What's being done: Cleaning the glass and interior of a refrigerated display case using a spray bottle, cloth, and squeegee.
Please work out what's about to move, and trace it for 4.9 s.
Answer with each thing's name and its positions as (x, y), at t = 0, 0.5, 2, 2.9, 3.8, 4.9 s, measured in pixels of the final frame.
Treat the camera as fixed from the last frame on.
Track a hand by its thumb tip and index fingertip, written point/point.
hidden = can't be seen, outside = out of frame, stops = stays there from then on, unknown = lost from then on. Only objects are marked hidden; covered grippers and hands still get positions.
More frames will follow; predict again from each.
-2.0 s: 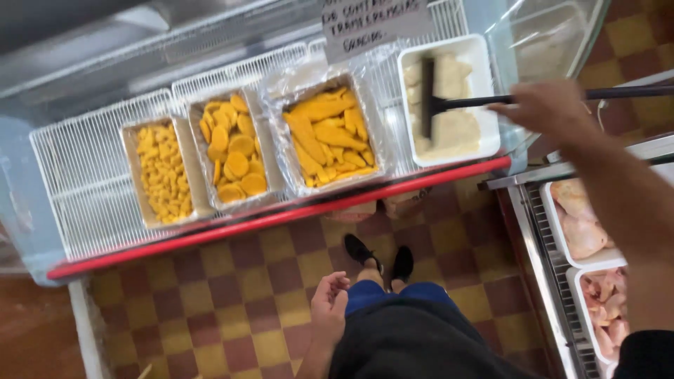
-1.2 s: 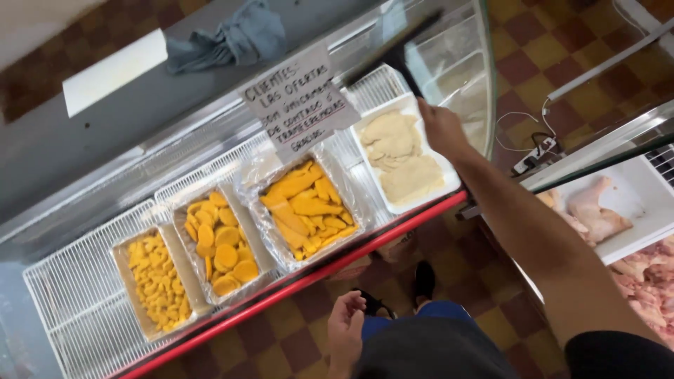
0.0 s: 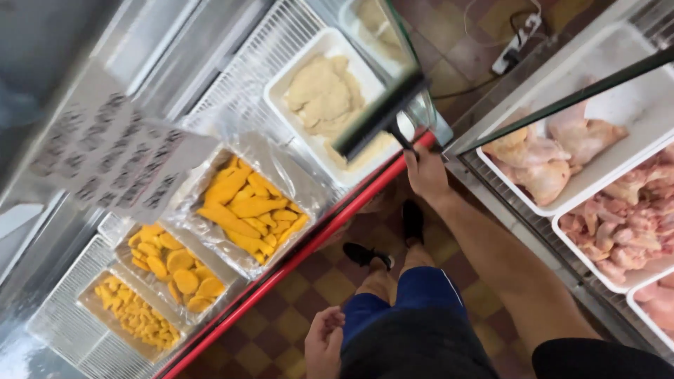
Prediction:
black squeegee with green sponge: (392, 125) (386, 179) (329, 77) hidden (407, 159) hidden
left hand: (336, 329)/(339, 310) (322, 341)/(326, 322) (329, 332)/(331, 314) (327, 330)/(329, 312) (335, 336)/(341, 319) (318, 365)/(320, 346)
right hand: (406, 150)/(413, 161) (388, 209)/(383, 226) (355, 139)/(360, 122) (295, 7)/(296, 11) (411, 174)/(421, 177) (234, 76)/(250, 82)

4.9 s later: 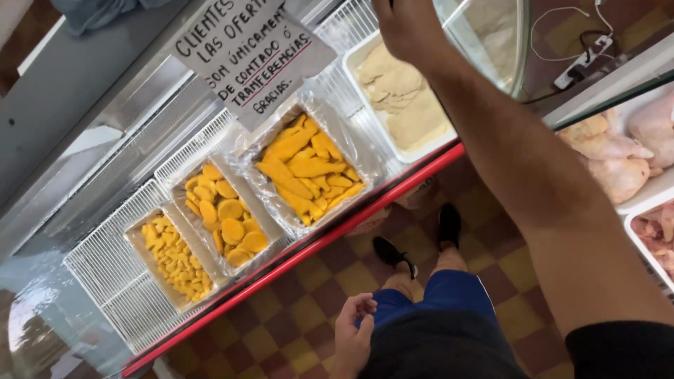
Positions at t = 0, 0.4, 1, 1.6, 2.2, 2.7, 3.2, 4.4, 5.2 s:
black squeegee with green sponge: hidden hidden (435, 171) (435, 171) (346, 123) (341, 116) (393, 188) (271, 188) (214, 165)
left hand: (367, 316)/(372, 298) (354, 322)/(359, 303) (360, 346)/(370, 326) (367, 354)/(375, 334) (366, 367)/(371, 344) (306, 347)/(315, 327) (324, 351)/(334, 333) outside/(325, 367) (246, 364)/(258, 345)

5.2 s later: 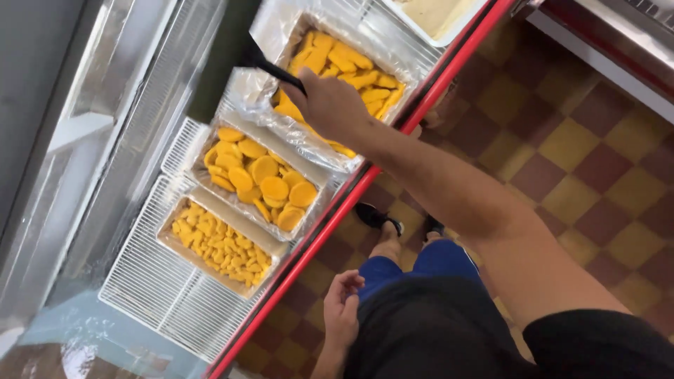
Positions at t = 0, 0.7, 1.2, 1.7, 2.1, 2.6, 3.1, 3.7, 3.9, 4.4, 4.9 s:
black squeegee with green sponge: (255, 59) (382, 153) (391, 151) (373, 84) (356, 41) (416, 122) (341, 156) (105, 93) (126, 99) (309, 170) (356, 193)
left hand: (353, 296)/(358, 273) (376, 307)/(382, 284) (381, 310)/(386, 287) (381, 309)/(383, 288) (385, 310)/(387, 287) (399, 316)/(402, 290) (384, 327)/(383, 302) (275, 339)/(275, 320) (275, 344)/(277, 325) (311, 348)/(316, 327) (326, 364)/(331, 341)
right hand: (284, 86)/(299, 94) (385, 158)/(395, 160) (402, 163)/(416, 166) (385, 102)/(393, 113) (376, 67)/(385, 74) (427, 136)/(439, 143) (357, 174)/(363, 171) (139, 125)/(180, 132) (148, 127)/(186, 134) (316, 186)/(327, 187) (355, 197)/(362, 202)

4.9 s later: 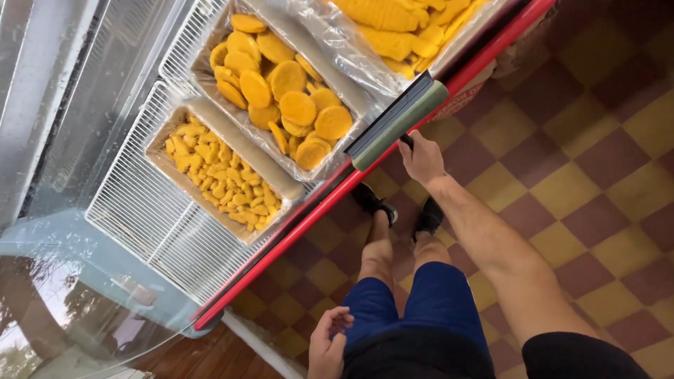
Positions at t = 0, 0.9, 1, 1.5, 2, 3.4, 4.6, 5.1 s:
black squeegee with green sponge: (404, 136) (404, 147) (377, 140) outside (320, 128) (15, 86) outside outside
blue cleaning cloth: hidden hidden hidden hidden hidden hidden outside (280, 148)
left hand: (339, 338)/(349, 312) (338, 348)/(344, 318) (332, 345)/(337, 316) (296, 346)/(299, 317) (321, 339)/(327, 310) (131, 239)/(142, 222) outside (215, 172)/(219, 153)
right hand: (402, 142)/(410, 150) (407, 163)/(417, 167) (379, 159)/(389, 165) (75, 21)/(124, 35) (321, 152)/(338, 156) (26, 249)/(4, 204) outside (285, 149)/(246, 87)

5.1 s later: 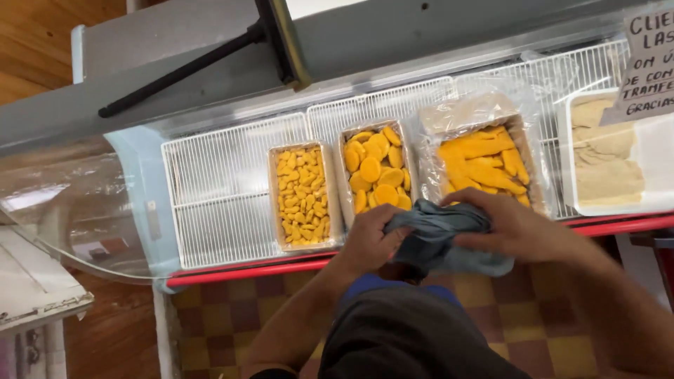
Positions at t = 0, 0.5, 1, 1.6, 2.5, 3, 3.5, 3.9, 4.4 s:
blue cleaning cloth: (448, 236) (469, 145) (396, 89) (568, 62) (485, 86) (551, 94) (510, 196) (485, 185) (422, 176)
left hand: (410, 225)/(410, 216) (417, 220)/(411, 188) (372, 269)/(365, 243) (389, 274)/(389, 245) (363, 281)/(374, 250) (378, 285)/(392, 256) (362, 302)/(380, 277) (337, 313)/(356, 287) (317, 319)/(337, 294)
right hand: (455, 239)/(445, 204) (551, 122)/(538, 107) (347, 121)/(347, 89) (522, 65)/(544, 27) (450, 108)/(452, 94) (535, 79)/(572, 50) (500, 195)/(518, 193) (448, 189)/(466, 192) (379, 173)/(405, 158)

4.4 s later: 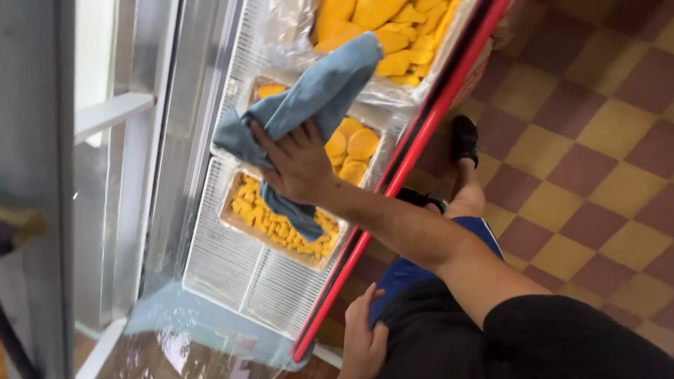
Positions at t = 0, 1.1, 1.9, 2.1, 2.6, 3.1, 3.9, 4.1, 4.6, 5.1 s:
blue cleaning cloth: (300, 116) (408, 142) (437, 69) outside (459, 60) outside outside outside outside outside
left hand: (379, 328)/(374, 287) (392, 304)/(379, 271) (436, 246)/(422, 222) (434, 235)/(426, 202) (466, 182)/(459, 153) (459, 189)/(443, 173) (475, 136)/(466, 123) (426, 206)/(423, 187) (468, 167)/(456, 153) (506, 146)/(489, 123)
right hand: (264, 165)/(258, 127) (408, 127)/(409, 118) (423, 53)/(421, 50) outside (459, 40)/(460, 43) outside outside outside outside outside

